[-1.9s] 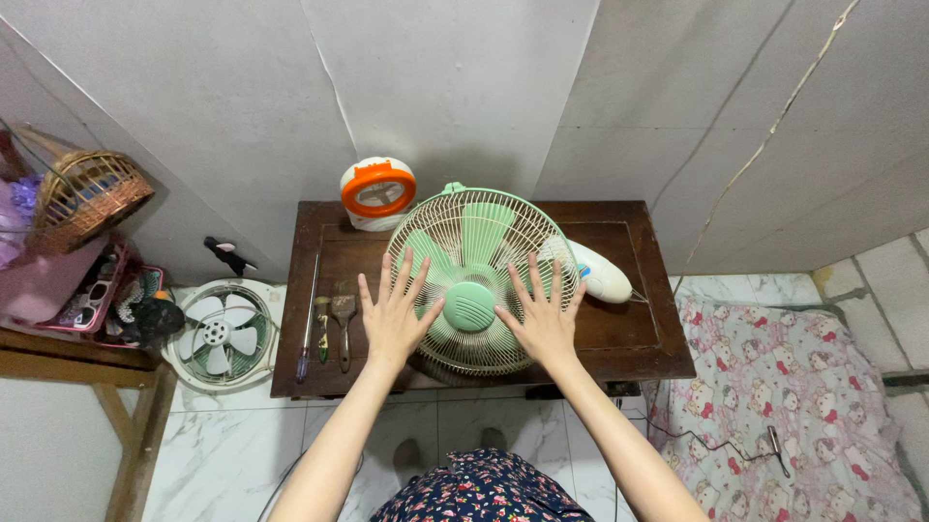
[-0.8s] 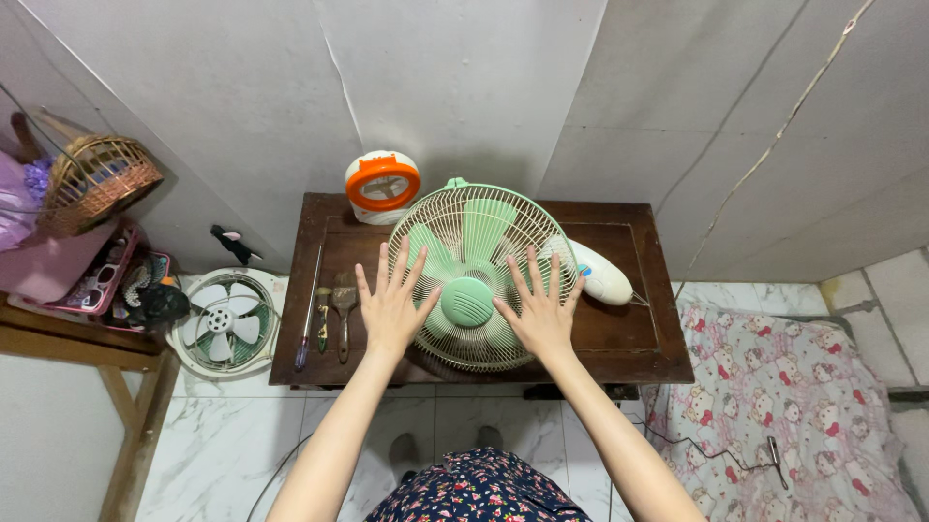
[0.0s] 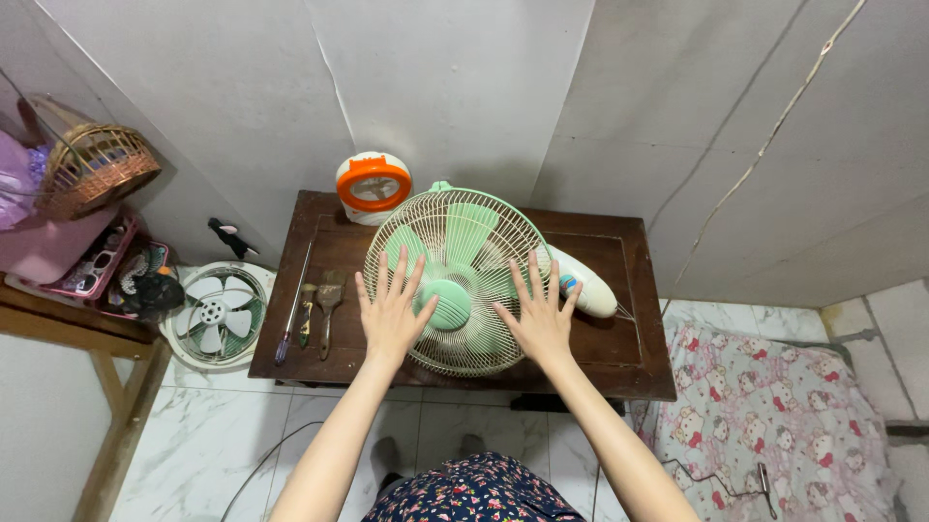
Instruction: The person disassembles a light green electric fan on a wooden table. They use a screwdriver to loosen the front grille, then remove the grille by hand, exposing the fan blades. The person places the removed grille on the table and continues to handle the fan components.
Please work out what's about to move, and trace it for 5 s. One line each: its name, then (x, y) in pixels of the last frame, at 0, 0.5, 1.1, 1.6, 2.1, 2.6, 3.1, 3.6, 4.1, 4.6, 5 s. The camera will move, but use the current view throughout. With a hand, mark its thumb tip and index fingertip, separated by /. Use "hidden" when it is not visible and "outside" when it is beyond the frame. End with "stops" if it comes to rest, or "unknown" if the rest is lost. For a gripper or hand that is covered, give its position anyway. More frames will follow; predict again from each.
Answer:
light green electric fan: (459, 284) (459, 284) (459, 284) (455, 286) (467, 275) (477, 266) (482, 262) stops
left hand: (435, 296)/(422, 256) (432, 288)/(417, 249) (428, 283)/(404, 231) (423, 280)/(401, 226) (412, 279)/(388, 230) (428, 285)/(387, 236) (436, 280)/(394, 224) (448, 258)/(421, 204) (458, 260)/(430, 196) (454, 256)/(425, 200) (451, 252)/(421, 198)
right hand: (494, 306)/(512, 261) (491, 289)/(511, 242) (479, 278)/(509, 231) (479, 275)/(509, 228) (497, 250)/(530, 207) (519, 238)/(550, 201) (529, 237)/(563, 204) (527, 229)/(559, 195) (518, 227)/(543, 187) (519, 224)/(556, 184) (527, 236)/(561, 212)

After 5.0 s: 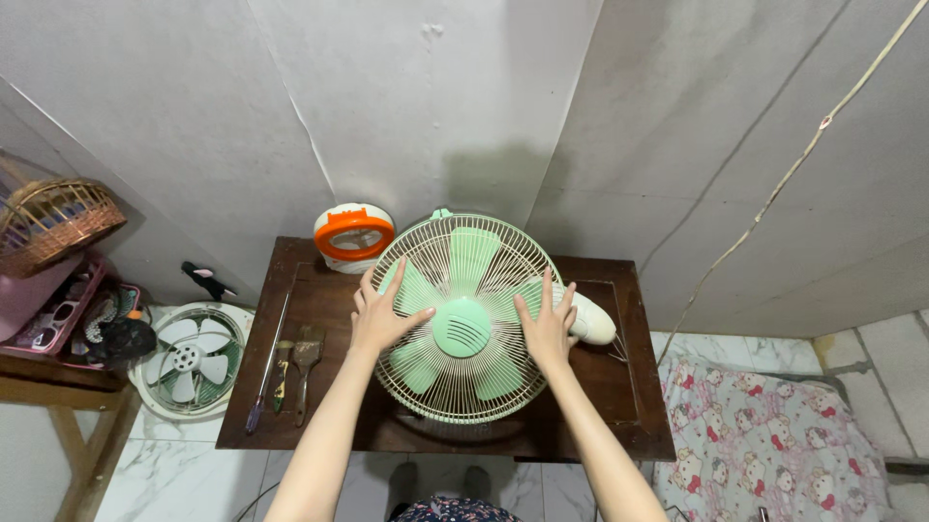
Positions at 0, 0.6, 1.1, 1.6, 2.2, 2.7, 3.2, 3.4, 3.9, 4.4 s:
light green electric fan: (466, 319) (464, 318) (461, 316) (465, 317) (474, 318) (471, 324) (467, 336) (465, 341) (465, 339) (467, 329)
left hand: (435, 316)/(403, 259) (432, 316)/(399, 261) (434, 313)/(393, 266) (461, 319)/(418, 269) (438, 306)/(414, 265) (437, 355)/(374, 302) (430, 377)/(371, 316) (425, 383)/(368, 321) (425, 364)/(366, 306) (427, 327)/(373, 283)
right hand: (513, 298)/(548, 270) (511, 300)/(546, 271) (509, 285)/(538, 255) (517, 287)/(543, 256) (529, 293)/(558, 266) (531, 308)/(563, 277) (529, 336)/(579, 304) (527, 344)/(576, 311) (529, 321)/(572, 296) (531, 303)/(568, 285)

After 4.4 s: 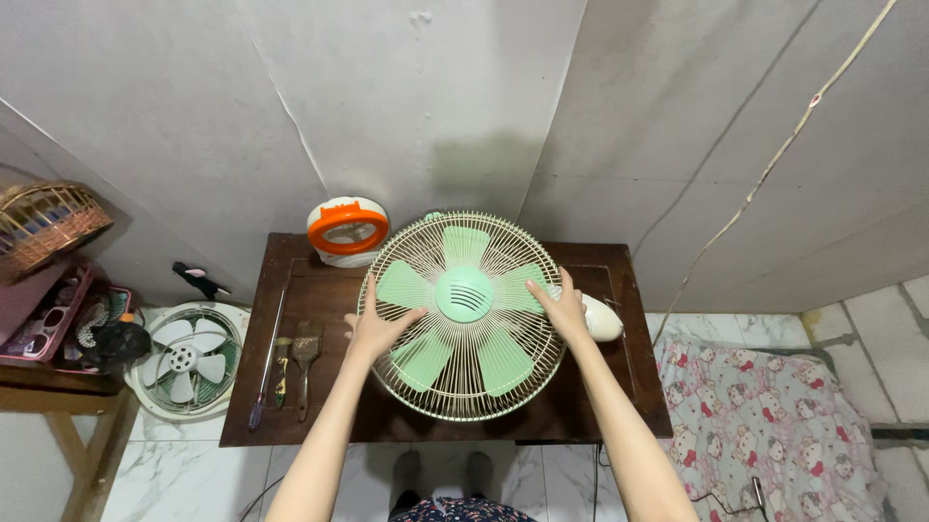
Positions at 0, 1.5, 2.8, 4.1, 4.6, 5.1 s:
light green electric fan: (464, 315) (468, 313) (453, 299) (447, 282) stops
left hand: (425, 314)/(368, 273) (412, 335)/(357, 306) (382, 289)/(344, 285) (366, 270)/(348, 266) (378, 270)/(356, 259) (416, 291)/(389, 262)
right hand: (528, 286)/(563, 267) (547, 314)/(566, 295) (522, 259)/(550, 254) (526, 242)/(531, 233) (530, 248)/(535, 238) (498, 292)/(521, 260)

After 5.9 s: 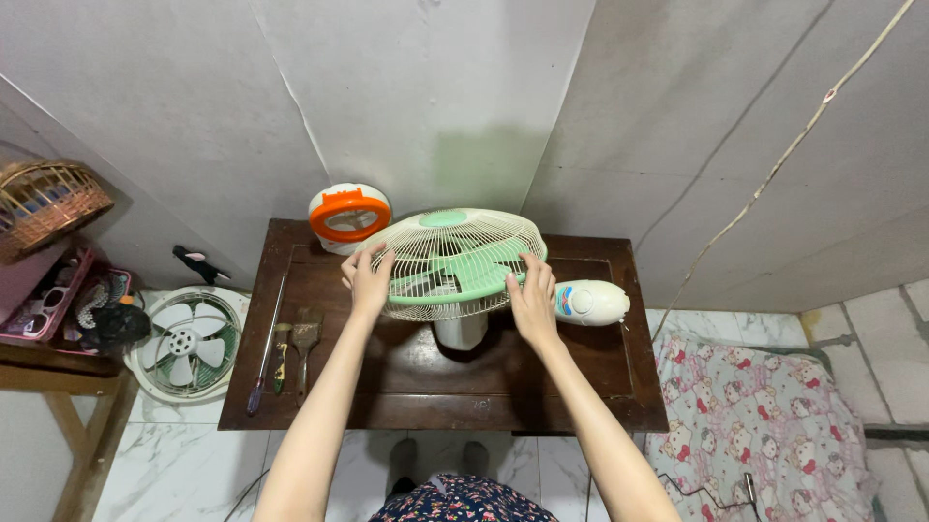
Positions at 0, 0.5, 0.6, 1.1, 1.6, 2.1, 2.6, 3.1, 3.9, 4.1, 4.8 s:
light green electric fan: (451, 270) (451, 269) (450, 270) (451, 273) (459, 287) (464, 305) (466, 326) (465, 332) (464, 301) (464, 301) (461, 316)
left hand: (393, 256)/(384, 247) (381, 243)/(353, 249) (378, 244)/(353, 263) (384, 255)/(383, 262) (391, 279)/(354, 284) (393, 281)/(383, 289) (393, 314)/(364, 312) (384, 303)/(362, 315) (389, 283)/(365, 279) (385, 291)/(363, 284) (381, 323)/(353, 304)
right hand: (509, 278)/(524, 254) (520, 236)/(544, 233) (515, 235)/(546, 235) (516, 245)/(544, 241) (534, 288)/(562, 274) (545, 331)/(569, 305) (549, 289)/(574, 295) (544, 304)/(571, 304) (542, 295)/(572, 288) (542, 299)/(571, 289) (533, 320)/(569, 298)

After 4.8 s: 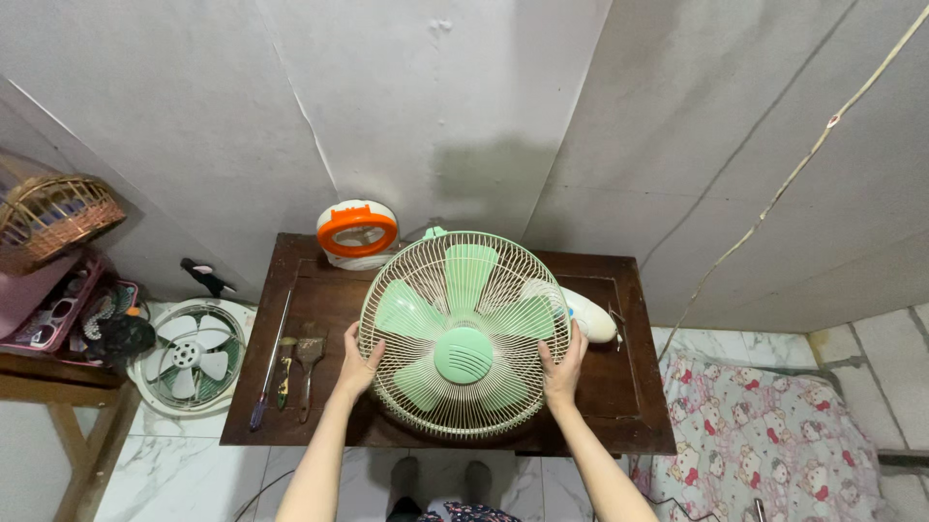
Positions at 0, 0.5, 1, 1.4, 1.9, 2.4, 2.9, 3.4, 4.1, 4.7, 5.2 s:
left hand: (386, 341)/(358, 321) (387, 355)/(358, 326) (386, 343)/(356, 322) (391, 331)/(361, 311) (384, 334)/(356, 323) (364, 363)/(336, 333) (290, 410)/(263, 379) (251, 423)/(234, 390) (269, 415)/(260, 397) (251, 422)/(246, 407) (257, 434)/(256, 413)
right hand: (538, 342)/(574, 319) (533, 360)/(573, 330) (535, 355)/(577, 324) (538, 347)/(580, 314) (536, 347)/(578, 316) (468, 346)/(492, 305) (380, 389)/(391, 345) (315, 405)/(316, 364) (296, 402)/(297, 364) (303, 401)/(307, 366) (299, 376)/(307, 348)

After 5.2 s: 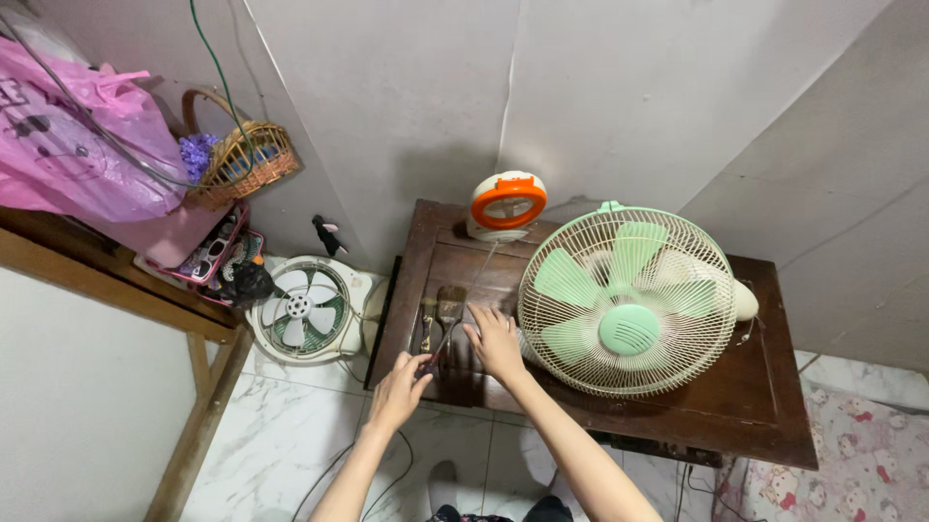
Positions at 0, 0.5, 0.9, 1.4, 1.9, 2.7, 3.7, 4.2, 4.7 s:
light green electric fan: (627, 303) (627, 303) (627, 303) (627, 303) (627, 303) (626, 310) (630, 320) stops
long screwdriver with purple handle: (459, 310) (542, 312) (629, 306) (735, 322) (736, 282) (709, 258) (721, 284) (730, 281) (738, 253)
left hand: (429, 376)/(427, 356) (514, 377)/(516, 352) (574, 366)/(573, 331) (627, 343)/(622, 304) (626, 319)/(613, 279) (596, 258)/(557, 226) (606, 265)/(574, 227) (608, 266)/(575, 228) (631, 256)/(605, 219)
right hand: (465, 329)/(472, 305) (539, 309)/(538, 307) (630, 313)/(624, 308) (723, 315)/(715, 313) (748, 294)/(741, 289) (702, 267)/(712, 249) (711, 291)/(717, 298) (741, 283)/(731, 276) (752, 256)/(745, 250)

